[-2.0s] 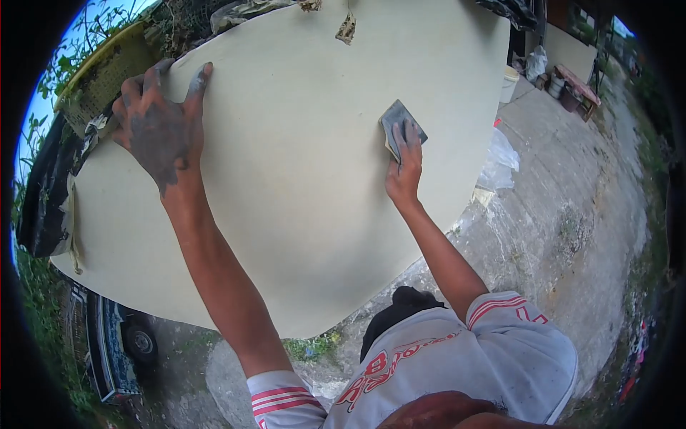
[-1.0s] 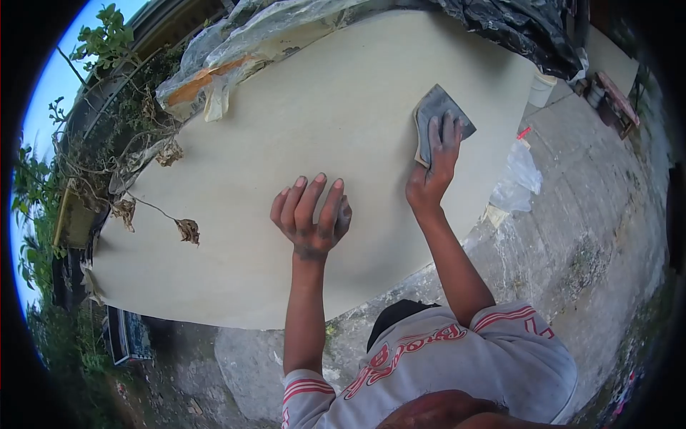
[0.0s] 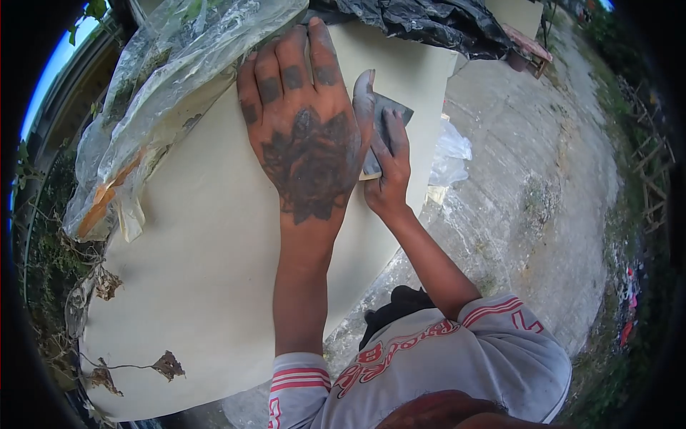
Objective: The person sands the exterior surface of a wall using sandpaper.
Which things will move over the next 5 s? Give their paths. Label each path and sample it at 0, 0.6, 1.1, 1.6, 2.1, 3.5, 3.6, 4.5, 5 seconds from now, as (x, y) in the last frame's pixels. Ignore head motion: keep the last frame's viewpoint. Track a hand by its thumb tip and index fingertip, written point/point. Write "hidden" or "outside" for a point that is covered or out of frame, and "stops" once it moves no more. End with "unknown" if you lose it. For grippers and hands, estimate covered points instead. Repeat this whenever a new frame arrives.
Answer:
gray folded sandpaper: (385, 129) (390, 133) (406, 119) (405, 125) (402, 136) (404, 91) (443, 47) (433, 113) (458, 118)
left hand: (363, 72)/(324, 22) (336, 48)/(319, 23) (348, 48)/(308, 24) (351, 50)/(310, 30) (349, 47)/(313, 27) (336, 43)/(310, 27) (334, 45)/(307, 30) (334, 46)/(309, 29) (352, 64)/(310, 34)
right hand: (383, 161)/(375, 118) (397, 154)/(389, 117) (417, 144)/(403, 106) (410, 151)/(395, 115) (412, 157)/(397, 127) (418, 105)/(408, 74) (423, 83)/(418, 51) (437, 135)/(430, 107) (456, 139)/(454, 118)

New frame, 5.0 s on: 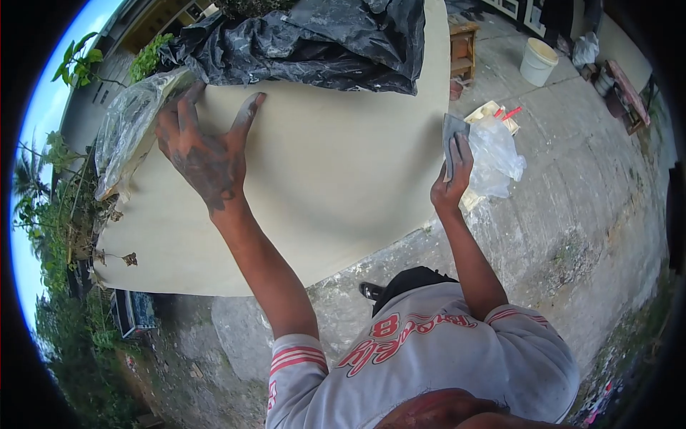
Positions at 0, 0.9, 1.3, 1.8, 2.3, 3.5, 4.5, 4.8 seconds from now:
gray folded sandpaper: (454, 140) (432, 108) (412, 96) (358, 111) (355, 107) hidden (336, 138) (348, 117)
left hand: (252, 96)/(201, 88) (223, 92)/(206, 79) (222, 94)/(204, 80) (214, 127)/(186, 99) (240, 186)/(209, 149) (301, 280)/(282, 243) (259, 253)/(230, 222) (238, 158)/(197, 113)
right hand: (440, 163)/(449, 138) (416, 124)/(432, 99) (397, 133)/(406, 91) (351, 147)/(346, 111) (326, 149)/(344, 107) unknown

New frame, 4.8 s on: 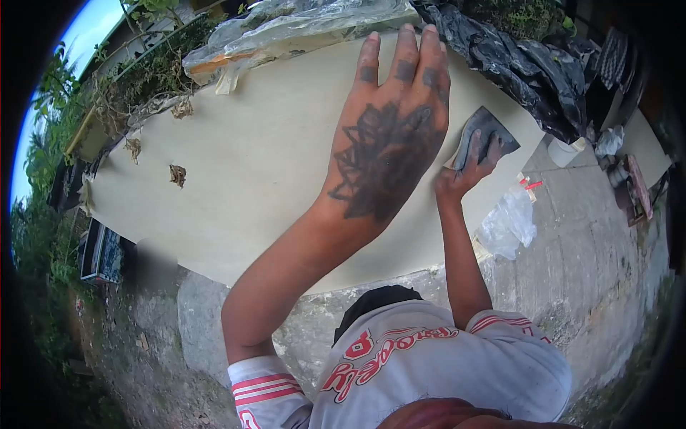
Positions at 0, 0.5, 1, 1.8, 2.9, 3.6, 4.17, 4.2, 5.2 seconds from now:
gray folded sandpaper: (482, 137) (494, 115) (495, 121) (465, 140) (463, 142) stops
left hand: (425, 120)/(433, 55) (411, 79)/(412, 28) (409, 72)/(403, 24) (419, 96)/(405, 25) (421, 94)/(410, 26) (426, 88)/(410, 30) (421, 97)/(406, 34) (422, 98)/(406, 34) (424, 86)/(412, 30)
right hand: (454, 163)/(475, 130) (464, 150)/(483, 112) (468, 152)/(484, 118) (444, 167)/(454, 132) (438, 163)/(454, 134) stops

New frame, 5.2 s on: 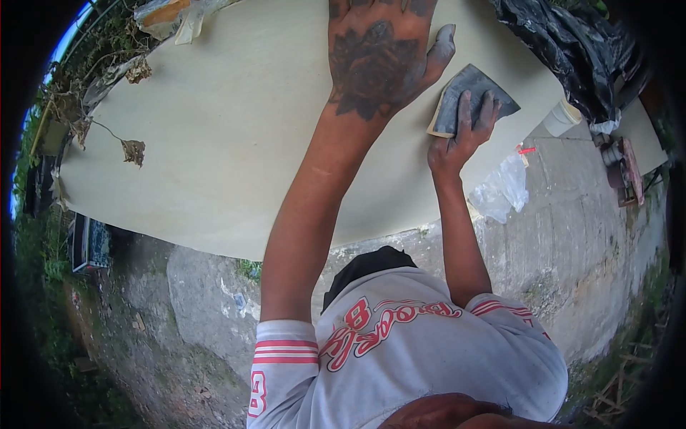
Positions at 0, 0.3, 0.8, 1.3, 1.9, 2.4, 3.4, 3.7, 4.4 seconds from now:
gray folded sandpaper: (471, 101) (470, 101) (471, 102) (471, 101) (477, 103) (472, 86) (434, 96) (486, 51) (435, 99)
left hand: (447, 32)/outside (448, 32)/outside (445, 51)/outside (450, 50)/outside (429, 48)/outside (299, 56)/(268, 13) (230, 47)/(177, 29) (245, 39)/(177, 27) (271, 56)/(176, 30)

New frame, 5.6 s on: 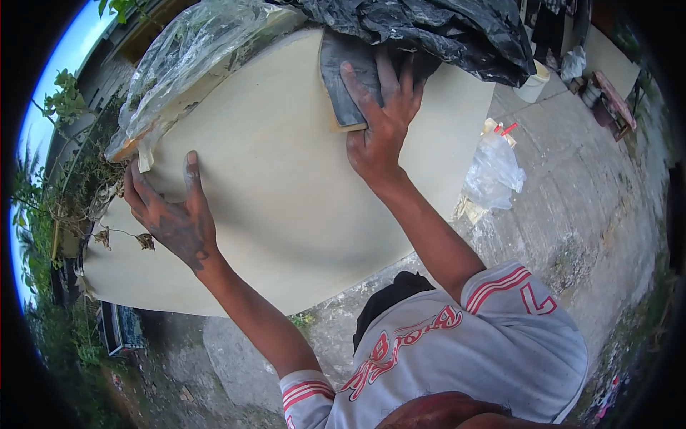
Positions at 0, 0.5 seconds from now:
gray folded sandpaper: (367, 77) (385, 83)
right hand: (352, 123)/(334, 79) (365, 128)/(356, 82)

